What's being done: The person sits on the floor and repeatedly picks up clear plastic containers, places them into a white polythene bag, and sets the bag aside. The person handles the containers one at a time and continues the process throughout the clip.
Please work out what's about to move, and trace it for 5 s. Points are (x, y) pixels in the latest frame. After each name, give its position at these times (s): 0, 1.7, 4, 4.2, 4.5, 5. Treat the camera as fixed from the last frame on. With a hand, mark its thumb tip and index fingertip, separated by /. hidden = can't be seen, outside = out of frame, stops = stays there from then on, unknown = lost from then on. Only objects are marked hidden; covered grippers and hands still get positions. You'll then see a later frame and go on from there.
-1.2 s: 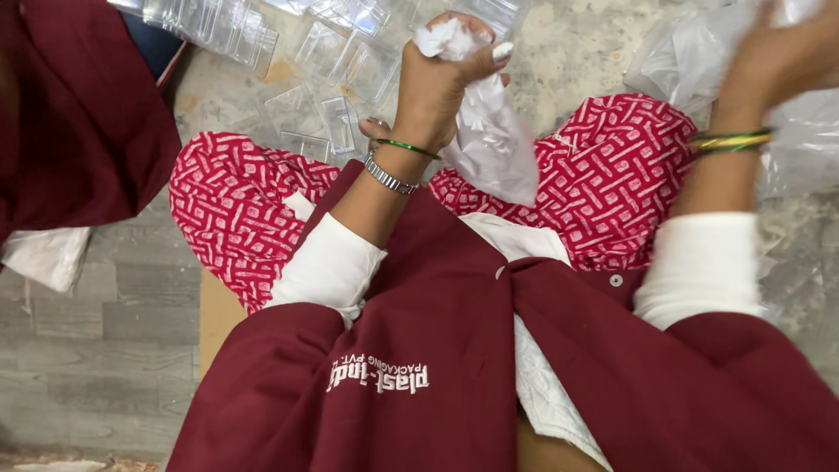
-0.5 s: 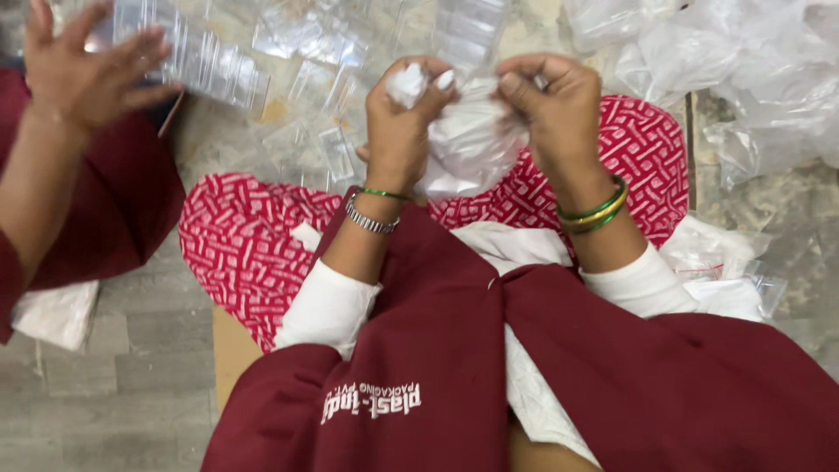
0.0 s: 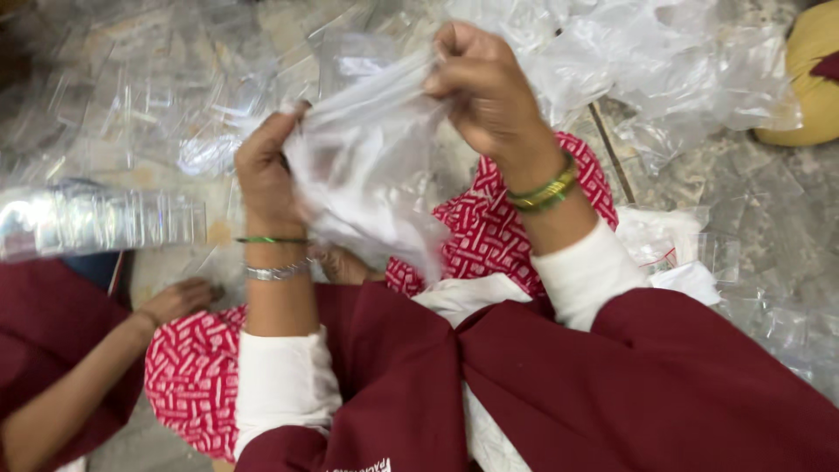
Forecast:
bunch of white polythene bags: (361, 203) (413, 217) (396, 221) (397, 219) (386, 236) (408, 226)
thin translucent polythene bag: hidden hidden hidden hidden (399, 177) (426, 212)
left hand: (318, 119)/(330, 117) (395, 156)/(386, 150) (365, 169)/(360, 158) (376, 161)/(366, 154) (360, 169)/(351, 160) (361, 159)/(379, 162)

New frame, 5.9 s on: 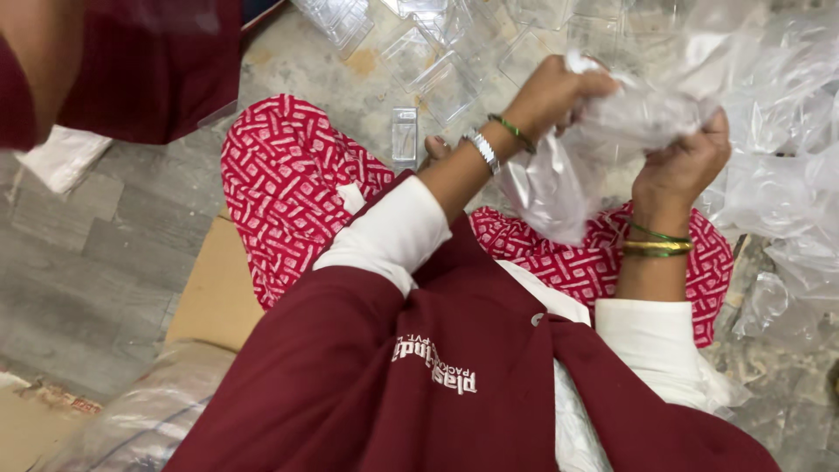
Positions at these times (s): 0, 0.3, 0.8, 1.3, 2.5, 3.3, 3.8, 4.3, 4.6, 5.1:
bunch of white polythene bags: (548, 177) (558, 183) (524, 190) (530, 190) (524, 191) (519, 180) (505, 159) (514, 182) (533, 192) (518, 191)
thin translucent polythene bag: (662, 98) (663, 136) (702, 190) (763, 155) hidden hidden hidden hidden hidden hidden
thin translucent polythene bag: hidden hidden hidden hidden (597, 139) (579, 172) (685, 140) (799, 181) hidden hidden
left hand: (613, 78)/(599, 96) (622, 98)/(618, 98) (577, 122)/(568, 108) (590, 130)/(584, 117) (565, 101)/(566, 109) (566, 95)/(560, 99) (538, 103)/(529, 93) (557, 138)/(558, 117) (576, 120)/(567, 116) (548, 115)/(550, 114)
right hand: (682, 117)/(681, 94) (682, 132)/(619, 109) (774, 162)/(743, 146) (814, 127)/(818, 124) (692, 110)/(674, 107) (628, 129)/(594, 117) (733, 157)/(732, 153) outside (592, 151)/(596, 143) (584, 145)/(574, 159)

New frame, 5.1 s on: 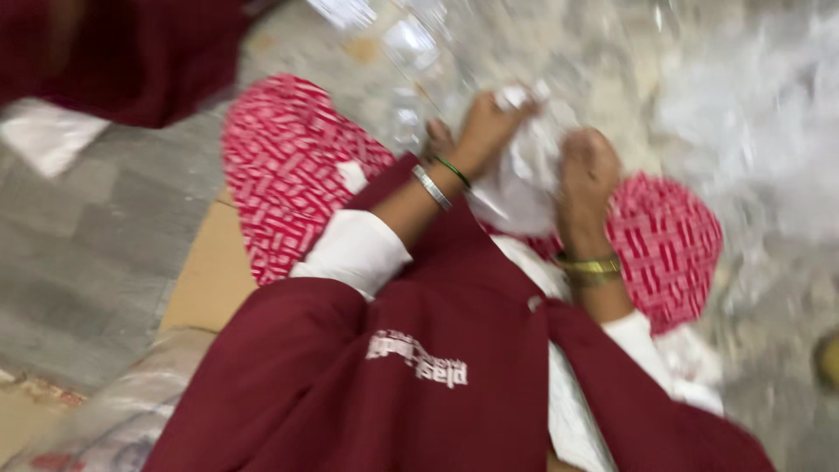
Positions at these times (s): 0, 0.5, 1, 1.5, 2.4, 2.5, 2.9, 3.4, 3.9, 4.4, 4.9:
bunch of white polythene bags: (511, 177) (523, 165) (496, 177) (491, 162) (378, 91) (386, 97) (397, 100) (443, 155) (476, 190) (464, 145) (504, 196)
stack of clear plastic containers: (343, 10) hidden hidden hidden (336, 4) outside outside (482, 18) (561, 111) (585, 103) (585, 103)
thin translucent polythene bag: (548, 138) (575, 137) (549, 134) (566, 137) hidden hidden hidden hidden hidden hidden hidden
left hand: (539, 102)/(541, 102) (557, 87)/(545, 97) (525, 95)/(511, 112) (533, 74)/(519, 89) outside/(322, 26) outside/(342, 32) outside/(367, 35) (422, 24)/(442, 82) (510, 84)/(507, 91) (484, 75)/(482, 52) (535, 126)/(545, 89)
right hand: (574, 130)/(565, 143) (607, 101)/(618, 95) (569, 108)/(563, 107) (591, 117)/(559, 109) outside outside outside (522, 11)/(488, 15) (578, 108)/(550, 100) (729, 87)/(710, 86) (592, 122)/(601, 111)

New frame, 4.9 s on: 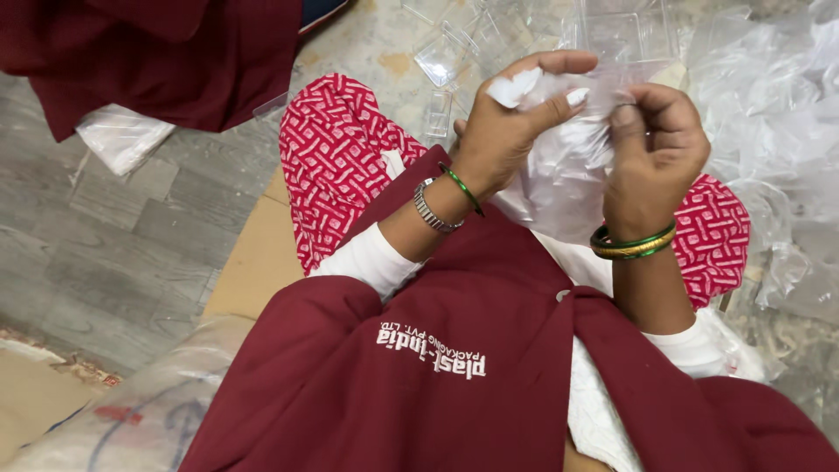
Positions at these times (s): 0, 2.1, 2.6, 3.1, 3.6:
bunch of white polythene bags: (544, 170) (569, 227) (593, 208) (582, 209) (561, 200)
thin translucent polythene bag: (590, 131) (632, 248) hidden hidden hidden
left hand: (575, 102)/(582, 69) (612, 146)/(604, 142) (624, 147)/(627, 151) (614, 166)/(607, 156) (597, 140)/(579, 128)
right hand: (625, 101)/(634, 90) (662, 219)/(667, 218) unknown

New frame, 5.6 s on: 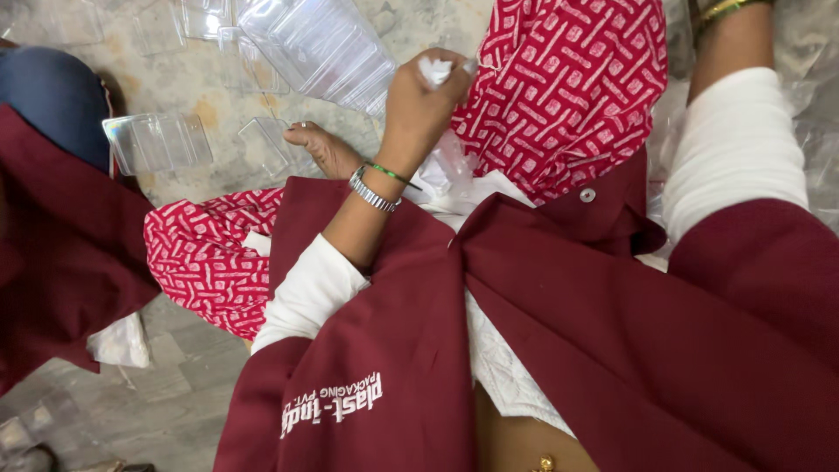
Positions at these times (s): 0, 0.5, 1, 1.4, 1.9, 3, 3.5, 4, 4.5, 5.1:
bunch of white polythene bags: (443, 160) (448, 162) (453, 164) (467, 163) (487, 137) (492, 120) (482, 127) (477, 141) (479, 157) (464, 164)
thin translucent polythene bag: hidden hidden hidden hidden hidden (487, 51) (477, 60) (473, 69) (478, 68) (462, 73)
left hand: (469, 68)/(468, 73) (462, 78)/(463, 84) (473, 79)/(472, 86) (488, 77)/(486, 71) (527, 42)/(508, 42) (494, 81)/(485, 52) (477, 78)/(472, 55) (479, 91)/(481, 62) (486, 103)/(478, 60) (472, 112)/(469, 53)

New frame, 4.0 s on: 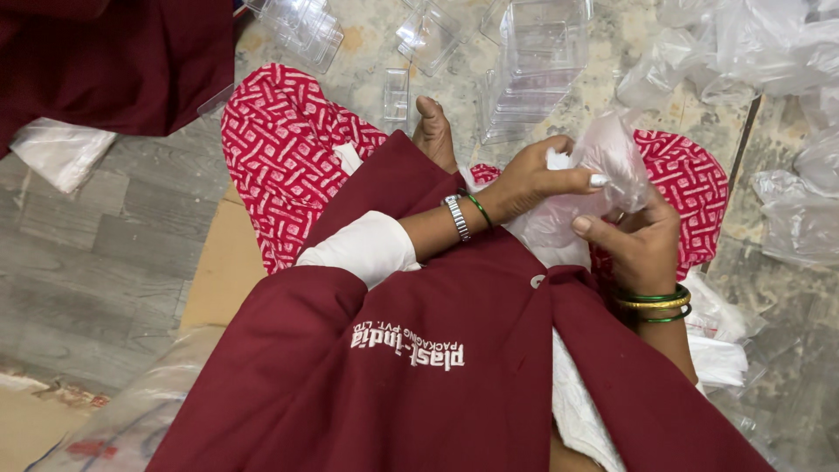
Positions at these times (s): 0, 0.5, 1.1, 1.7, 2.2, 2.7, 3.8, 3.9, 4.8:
bunch of white polythene bags: (553, 212) (549, 223) (544, 219) (536, 184) (541, 191) (515, 155) (516, 139) (506, 144) (502, 166)
thin translucent polythene bag: (613, 160) (622, 160) (619, 155) (749, 134) (795, 144) (795, 144) (795, 144) (795, 144) hidden
thin translucent polythene bag: hidden hidden hidden hidden hidden (556, 126) (587, 103) (578, 133) hidden
left hand: (589, 179)/(590, 165) (590, 190)/(592, 162) (582, 187)/(597, 152) (586, 153)/(591, 122) (584, 123)/(570, 113) (528, 89)/(525, 80) (513, 80)/(513, 65) (531, 75)/(533, 63) (521, 120)/(519, 101)
right hand: (581, 222)/(603, 173) (587, 229)/(612, 175) (575, 222)/(601, 170) (705, 150)/(779, 138) (581, 161)/(592, 139) (590, 110)/(590, 109) (610, 92)/(601, 66) (582, 126)/(577, 98) unknown

